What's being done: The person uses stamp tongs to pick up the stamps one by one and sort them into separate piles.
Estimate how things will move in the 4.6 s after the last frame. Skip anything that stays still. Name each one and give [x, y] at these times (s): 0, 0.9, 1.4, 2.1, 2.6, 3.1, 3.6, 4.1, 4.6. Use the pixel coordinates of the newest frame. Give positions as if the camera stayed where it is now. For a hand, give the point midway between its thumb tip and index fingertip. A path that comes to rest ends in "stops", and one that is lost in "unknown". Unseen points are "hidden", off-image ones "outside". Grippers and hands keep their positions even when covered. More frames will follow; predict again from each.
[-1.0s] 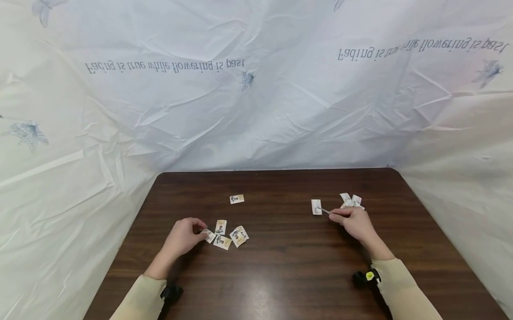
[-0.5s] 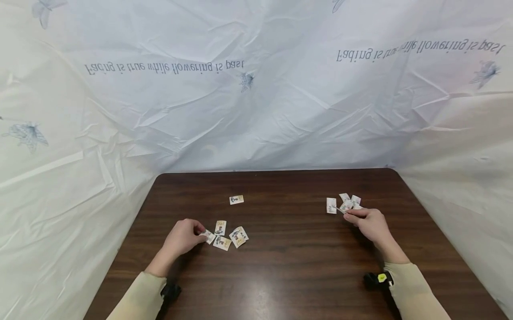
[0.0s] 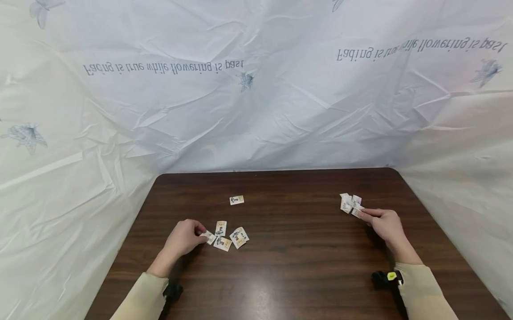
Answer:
metal stamp tongs: [359, 209] [372, 208] [372, 207] [371, 208] [371, 205] [292, 206] [231, 233] [225, 237] [223, 238]
white postage stamp: [346, 204] [363, 200] [360, 202] [357, 201] stops
right hand: [363, 213] [382, 211] [382, 212] [382, 213] [381, 209] [298, 209] [237, 236] [229, 243] [226, 244]

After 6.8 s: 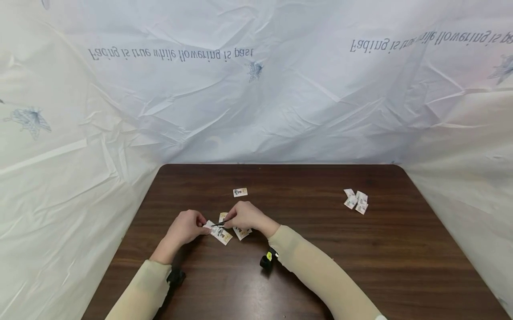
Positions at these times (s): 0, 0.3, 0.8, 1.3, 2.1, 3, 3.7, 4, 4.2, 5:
metal stamp tongs: [220, 224] [221, 224] [220, 224] [236, 212] [290, 213] stops
white postage stamp: [210, 227] [210, 227] [211, 227] [226, 212] [282, 211] stops
left hand: [207, 231] [207, 231] [207, 231] [219, 212] [281, 214] stops
right hand: [224, 227] [224, 226] [224, 226] [240, 214] [296, 214] [295, 217] stops

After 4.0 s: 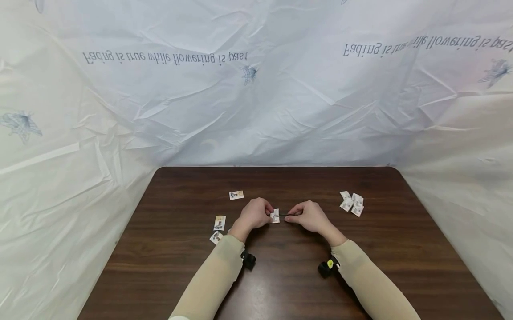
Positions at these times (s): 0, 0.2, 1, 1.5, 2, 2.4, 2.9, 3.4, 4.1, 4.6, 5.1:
metal stamp tongs: [285, 215] [284, 215] [284, 216] [284, 217] [286, 216] [301, 213] [319, 212] [333, 211] [353, 212] [362, 215] [361, 216]
white postage stamp: [275, 215] [275, 215] [274, 215] [275, 216] [277, 216] [292, 212] [309, 209] [323, 206] [343, 208] [353, 211] [351, 213]
left hand: [275, 219] [275, 218] [275, 219] [275, 219] [274, 217] [267, 216] [251, 218] [239, 227] [238, 234] stops
right hand: [289, 219] [289, 220] [289, 220] [288, 221] [291, 220] [306, 218] [324, 217] [338, 215] [360, 217] [369, 220] [369, 221]

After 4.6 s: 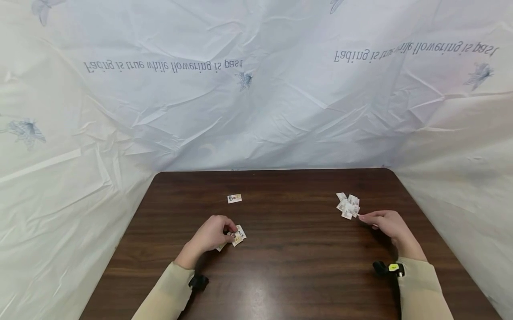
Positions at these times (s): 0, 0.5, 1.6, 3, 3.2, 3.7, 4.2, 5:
metal stamp tongs: [358, 216] [357, 217] [359, 217] [294, 221] [274, 231] [252, 246] [248, 247] [247, 247]
right hand: [365, 220] [364, 222] [366, 221] [301, 228] [282, 236] [259, 252] [252, 255] [250, 255]

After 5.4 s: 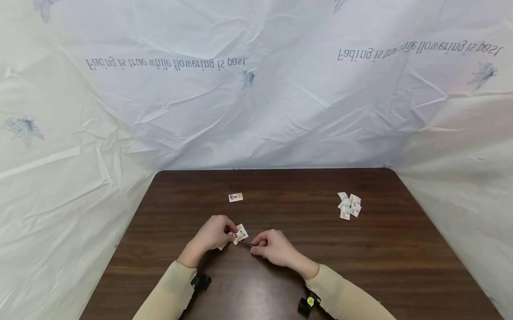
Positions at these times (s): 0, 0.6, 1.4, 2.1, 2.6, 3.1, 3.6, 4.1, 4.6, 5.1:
metal stamp tongs: [248, 244] [249, 244] [249, 243] [250, 238] [277, 230] [292, 230] [291, 229] [293, 232] [289, 233] [288, 233]
yellow illustrated postage stamp: [239, 236] [239, 237] [239, 236] [241, 232] [261, 231] [280, 235] [280, 234] [279, 234] stops
left hand: [237, 238] [236, 238] [237, 238] [237, 234] [251, 229] [279, 239] [279, 238] stops
right hand: [252, 253] [252, 252] [252, 250] [256, 244] [283, 232] [299, 230] [298, 229] [299, 235] [294, 237] [293, 240]

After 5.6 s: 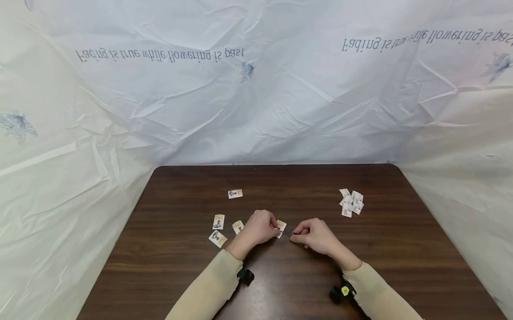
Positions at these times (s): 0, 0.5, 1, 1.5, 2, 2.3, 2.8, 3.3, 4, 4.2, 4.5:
metal stamp tongs: [289, 234] [288, 232] [295, 218] [300, 204] [300, 196] stops
yellow illustrated postage stamp: [280, 228] [279, 228] [286, 212] [289, 201] [289, 194] stops
left hand: [280, 234] [280, 233] [278, 220] [260, 217] [242, 228] [243, 233] stops
right hand: [294, 240] [293, 239] [302, 223] [308, 207] [307, 199] [307, 199] [305, 199] [306, 200] [308, 201] [309, 199] [304, 199]

